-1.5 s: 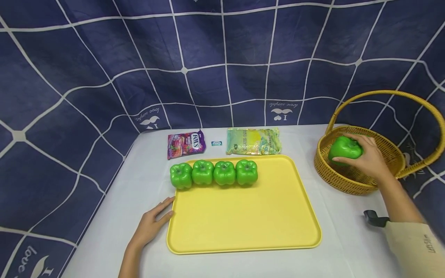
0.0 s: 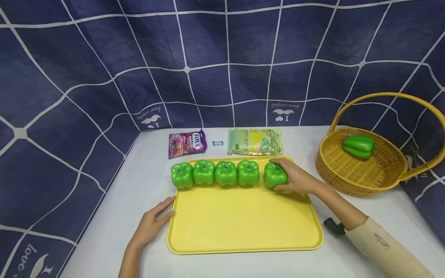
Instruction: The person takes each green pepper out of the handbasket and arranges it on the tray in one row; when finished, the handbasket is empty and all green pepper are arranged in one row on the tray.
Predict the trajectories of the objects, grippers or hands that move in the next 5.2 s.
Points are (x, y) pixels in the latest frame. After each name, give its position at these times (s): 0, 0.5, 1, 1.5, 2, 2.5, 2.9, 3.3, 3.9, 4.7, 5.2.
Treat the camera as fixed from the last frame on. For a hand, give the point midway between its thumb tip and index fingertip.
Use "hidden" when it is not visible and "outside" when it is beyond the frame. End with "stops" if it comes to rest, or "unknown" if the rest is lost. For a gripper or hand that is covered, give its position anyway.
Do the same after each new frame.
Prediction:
green bell pepper: (358, 147) (358, 147) (358, 147) (358, 147) (358, 146) (357, 145) (352, 151) (350, 153) (343, 153) (304, 166) (295, 171)
right hand: (271, 177) (267, 174) (272, 173) (327, 149) (364, 139) (364, 140) (358, 148) (354, 152) (341, 153) (300, 167) (291, 170)

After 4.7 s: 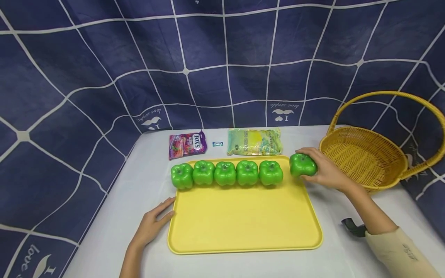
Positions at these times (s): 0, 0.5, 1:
green bell pepper: (302, 165) (293, 170) (292, 170)
right hand: (299, 166) (290, 170) (291, 171)

